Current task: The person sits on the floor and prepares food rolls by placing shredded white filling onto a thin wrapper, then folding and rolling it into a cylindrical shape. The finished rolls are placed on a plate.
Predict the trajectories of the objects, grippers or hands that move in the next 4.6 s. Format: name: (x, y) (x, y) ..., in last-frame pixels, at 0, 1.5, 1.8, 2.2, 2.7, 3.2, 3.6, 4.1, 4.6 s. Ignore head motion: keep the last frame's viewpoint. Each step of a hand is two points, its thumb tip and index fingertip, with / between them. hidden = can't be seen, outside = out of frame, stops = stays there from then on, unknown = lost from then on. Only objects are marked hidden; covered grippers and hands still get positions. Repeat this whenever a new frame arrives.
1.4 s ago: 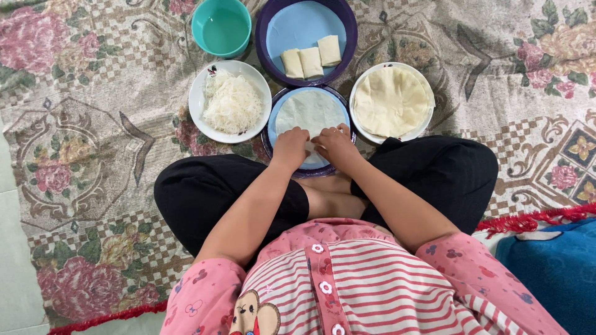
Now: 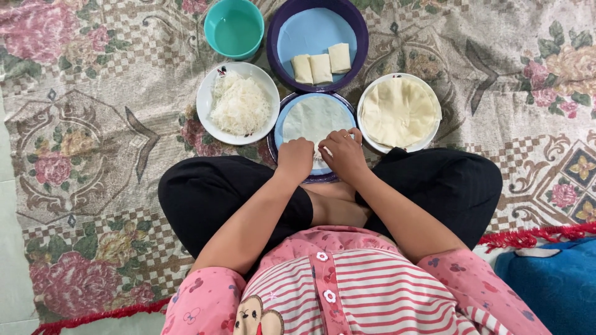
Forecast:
left hand: (306, 154)/(305, 161) (236, 104)/(236, 107) (239, 92)/(237, 93) (244, 94)/(243, 95) (304, 105)/(302, 106) (316, 137)/(317, 138) (310, 145)/(311, 146) (305, 153)/(306, 146) (304, 145)/(306, 145)
right hand: (321, 149)/(322, 148) (243, 106)/(246, 104) (243, 91)/(246, 90) (248, 95)/(250, 93) (305, 107)/(306, 104) (323, 136)/(324, 134) (318, 145)/(318, 142) (317, 152)/(317, 150) (315, 150)/(318, 151)

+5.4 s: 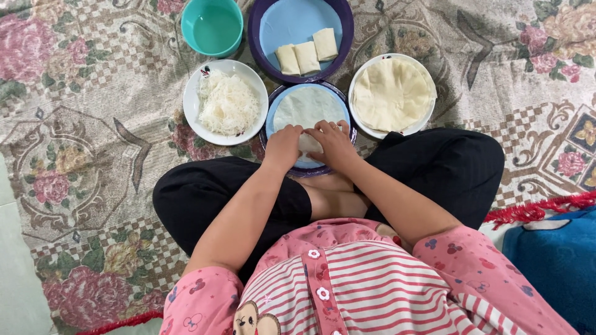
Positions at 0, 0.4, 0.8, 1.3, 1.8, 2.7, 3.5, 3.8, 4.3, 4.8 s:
left hand: (296, 149)/(300, 135) (298, 146)/(300, 142) (298, 154)/(300, 136) (302, 154)/(303, 135) (302, 155)/(305, 137) (302, 155)/(304, 138) (302, 142)/(293, 125) (298, 143)/(294, 131) (304, 152)/(300, 149) (304, 153)/(302, 139)
right hand: (312, 155)/(308, 133) (313, 151)/(311, 139) (318, 152)/(317, 133) (318, 157)/(312, 133) (319, 152)/(316, 136) (316, 154)/(315, 138) (327, 136)/(326, 123) (325, 135)/(324, 131) (314, 149)/(315, 145) (313, 143)/(314, 141)

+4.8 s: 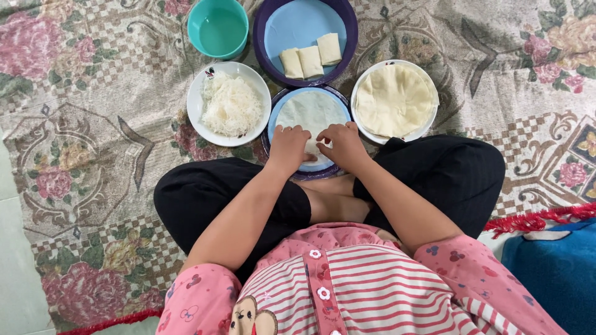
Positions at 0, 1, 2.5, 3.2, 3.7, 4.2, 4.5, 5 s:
portion of shredded white filling: (312, 147) (305, 142) (314, 146) (314, 146) (314, 146) (328, 153) (327, 153) (324, 150)
left hand: (309, 154)/(307, 139) (294, 145)/(294, 146) (239, 104)/(239, 105) (305, 112)/(303, 108) (328, 139)/(330, 139) (325, 145)/(326, 146) (322, 146)/(320, 149) (321, 151)/(319, 146)
right hand: (318, 144)/(320, 142) (303, 138)/(305, 135) (238, 100)/(241, 97) (303, 110)/(305, 106) (333, 136)/(333, 135) (332, 145)/(332, 144) (331, 147)/(331, 144) (330, 152)/(329, 144)

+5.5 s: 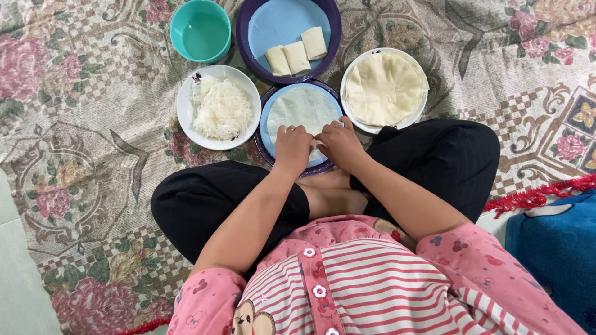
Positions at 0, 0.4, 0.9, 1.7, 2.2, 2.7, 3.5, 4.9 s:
left hand: (311, 146)/(308, 144) (307, 144)/(305, 146) (286, 123)/(285, 116) (300, 152)/(299, 133) (300, 150)/(299, 138) (297, 152)/(298, 133) (291, 144)/(292, 142) (289, 141)/(289, 135)
right hand: (318, 147)/(318, 139) (318, 147)/(321, 144) (319, 137)/(319, 131) (312, 152)/(310, 132) (311, 150)/(310, 135) (310, 153)/(309, 135) (308, 146)/(306, 137) (305, 151)/(302, 131)

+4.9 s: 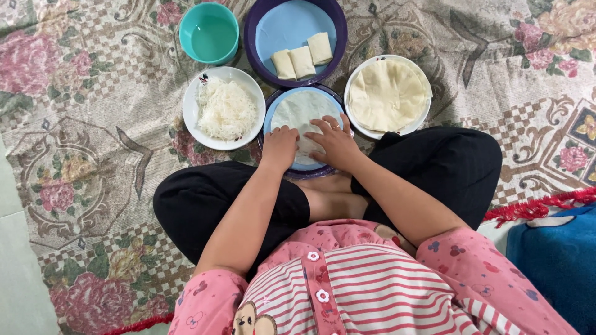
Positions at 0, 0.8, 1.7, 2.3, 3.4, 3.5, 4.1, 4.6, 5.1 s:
left hand: (296, 146)/(295, 140) (302, 147)/(296, 142) (305, 155)/(303, 141) (302, 154)/(304, 142) (308, 153)/(307, 140) (307, 153)/(308, 140) (300, 154)/(303, 141) (292, 148)/(291, 144) (297, 144)/(297, 150)
right hand: (311, 156)/(309, 137) (312, 159)/(310, 140) (313, 160)/(311, 139) (314, 156)/(312, 143) (319, 154)/(319, 140) (319, 154)/(319, 140) (313, 155)/(312, 141) (303, 145)/(308, 138) (307, 142)/(310, 140)

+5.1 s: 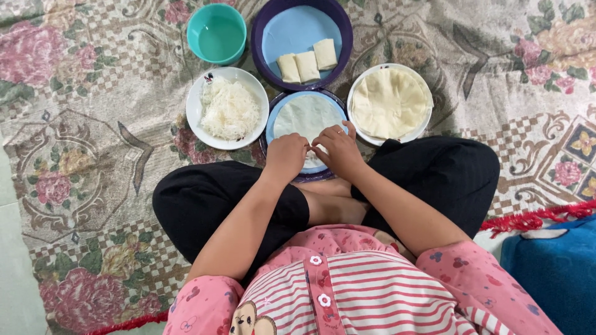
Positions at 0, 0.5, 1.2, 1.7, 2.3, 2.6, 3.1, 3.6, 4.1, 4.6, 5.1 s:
portion of shredded white filling: (311, 155) (300, 150) stops
left hand: (304, 149)/(302, 155) (280, 140)/(277, 136) (232, 113)/(234, 116) (222, 108)/(226, 111) (224, 99)/(225, 100) (226, 102)/(226, 102) (243, 102)/(242, 101) (317, 130)/(316, 128) (293, 145)/(294, 144) (299, 147)/(301, 146) (296, 149)/(301, 143)
right hand: (313, 148)/(316, 145) (302, 138)/(304, 135) (249, 122)/(249, 114) (230, 108)/(234, 104) (226, 96)/(226, 96) (229, 99)/(231, 97) (241, 101)/(244, 100) (316, 126)/(315, 122) (297, 147)/(296, 144) (307, 146)/(305, 143) (310, 150)/(311, 144)

